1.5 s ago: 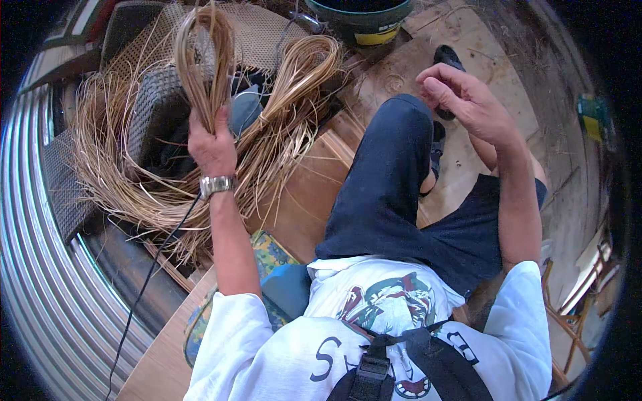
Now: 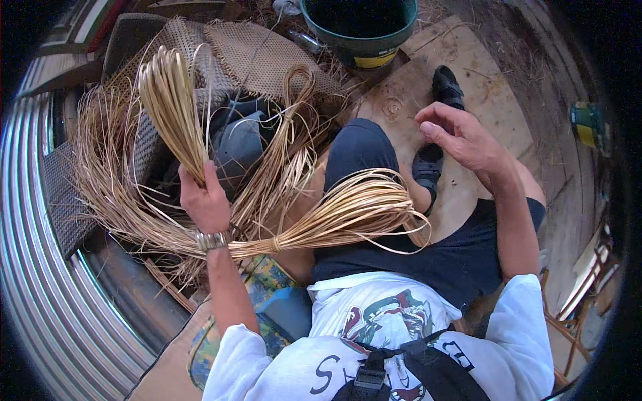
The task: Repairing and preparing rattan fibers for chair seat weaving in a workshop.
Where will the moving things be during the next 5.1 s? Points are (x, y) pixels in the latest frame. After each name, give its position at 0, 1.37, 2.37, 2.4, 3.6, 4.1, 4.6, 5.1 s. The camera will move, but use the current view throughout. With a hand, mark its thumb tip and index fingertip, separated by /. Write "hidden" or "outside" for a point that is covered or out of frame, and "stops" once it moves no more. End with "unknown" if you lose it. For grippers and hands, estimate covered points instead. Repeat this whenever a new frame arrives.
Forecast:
thick tied pale rattan bundle: (176, 110) (334, 88) (353, 89) (352, 89) (364, 97) (357, 101) (345, 82) (297, 94)
left hand: (208, 162)/(199, 155) (298, 149)/(299, 130) (314, 87)/(322, 94) (311, 85)/(319, 93) (343, 127)/(346, 111) (349, 134)/(349, 122) (344, 107)/(338, 101) (271, 81)/(276, 79)
right hand: (424, 126)/(420, 123) (399, 67)/(382, 75) (394, 88)/(371, 86) (394, 89)/(370, 86) (395, 97)/(387, 100) (392, 101)/(383, 102) (385, 97)/(377, 98) (384, 118)/(376, 118)

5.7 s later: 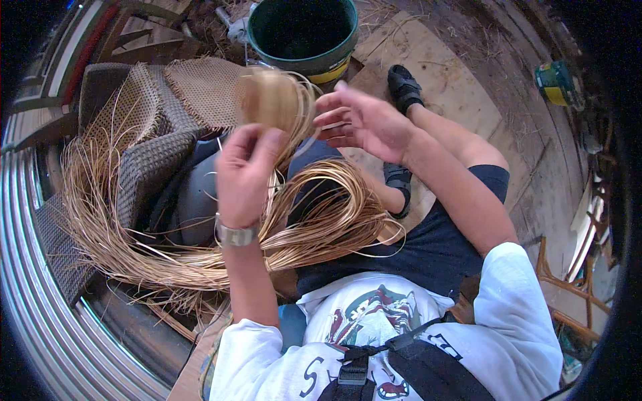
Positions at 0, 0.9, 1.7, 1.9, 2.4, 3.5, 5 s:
thick tied pale rattan bundle: (276, 108) (346, 238) (339, 241) (340, 244) (343, 253) (367, 243) (367, 243)
loose looped rattan bundle: hidden (268, 152) (268, 152) (269, 151) (267, 148) (183, 193) (275, 252)
small reddish-brown rattan bundle: hidden hidden hidden hidden hidden (328, 173) (301, 165)
left hand: (277, 133)/(277, 132) (319, 188)/(314, 183) (280, 170)/(256, 169) (294, 170)/(280, 180) (275, 164)/(270, 166) (241, 188)/(238, 183) (280, 216)/(279, 207)
right hand: (331, 104)/(320, 112) (371, 259)/(338, 217) (365, 259)/(338, 226) (364, 252)/(338, 225) (360, 248)/(335, 225) (353, 170)/(345, 178) (329, 210)/(331, 201)

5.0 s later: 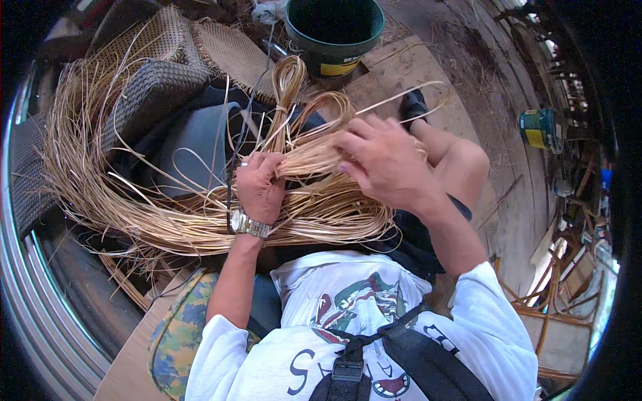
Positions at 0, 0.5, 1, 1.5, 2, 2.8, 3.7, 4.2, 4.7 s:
loose looped rattan bundle: (316, 155) (323, 180) (328, 181) (320, 180) (314, 183) (311, 178) (310, 168) (315, 184) (327, 176)
left hand: (279, 169)/(284, 158) (302, 192)/(291, 156) (322, 222)/(310, 188) (330, 221)/(322, 216) (318, 209)/(311, 201) (304, 197)/(304, 195) (289, 183)/(291, 176) (299, 215)/(280, 172) (343, 214)/(333, 190)
right hand: (345, 158)/(349, 149) (357, 198)/(356, 184) (356, 192)/(352, 172) (358, 195)/(355, 176) (357, 195)/(352, 173) (421, 152)/(393, 142) (387, 181)/(368, 162) (359, 211)/(350, 177) (355, 218)/(364, 153)

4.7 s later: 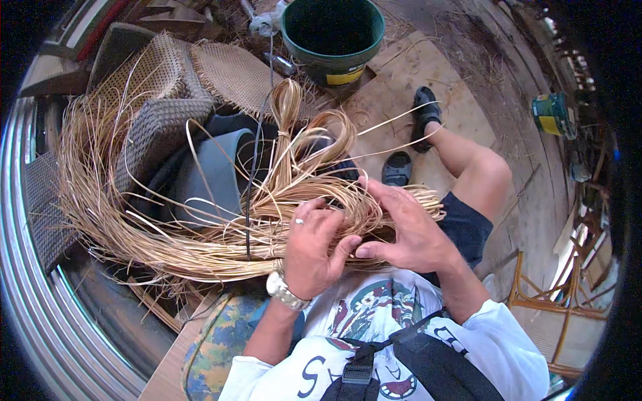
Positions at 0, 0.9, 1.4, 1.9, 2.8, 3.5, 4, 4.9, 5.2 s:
loose looped rattan bundle: (336, 204) (334, 205) (350, 223) (350, 223) (350, 223) (350, 223) (325, 208) (182, 223) (167, 200)
small tied pale rattan bundle: (286, 105) (303, 134) (349, 177) (349, 179) (349, 209) (349, 206) (259, 94) stops
left hand: (355, 238)/(344, 215) (307, 164)/(294, 149) (324, 190)/(324, 177) (330, 201)/(317, 198) (331, 219)/(341, 214) (334, 213)/(342, 211) (358, 245)/(329, 209) (153, 234)/(141, 210) (107, 224)/(117, 191)
right hand: (367, 240)/(371, 177) (364, 207)/(372, 176) (365, 203)/(384, 150) (370, 197)/(373, 188) (373, 203)/(369, 208) (373, 213)/(363, 206) (375, 162)/(375, 136) (371, 211)/(369, 197) (332, 218)/(328, 171)

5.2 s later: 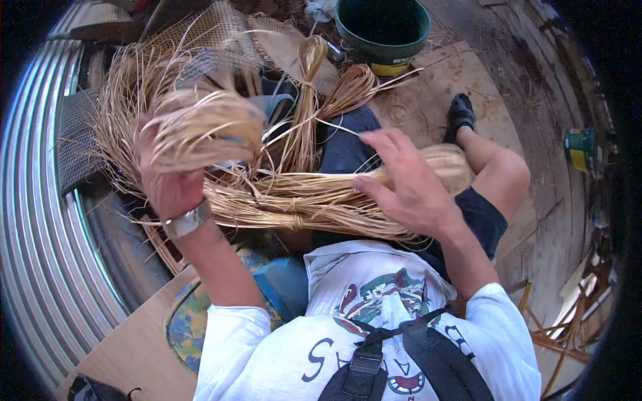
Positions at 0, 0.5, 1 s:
loose looped rattan bundle: (206, 130) (361, 60) (431, 95)
left hand: (138, 140)/(158, 112) (264, 76)/(242, 59) (269, 172)/(256, 158)
right hand: (364, 181)/(369, 135) (305, 111)/(307, 112) (386, 104)/(369, 98)

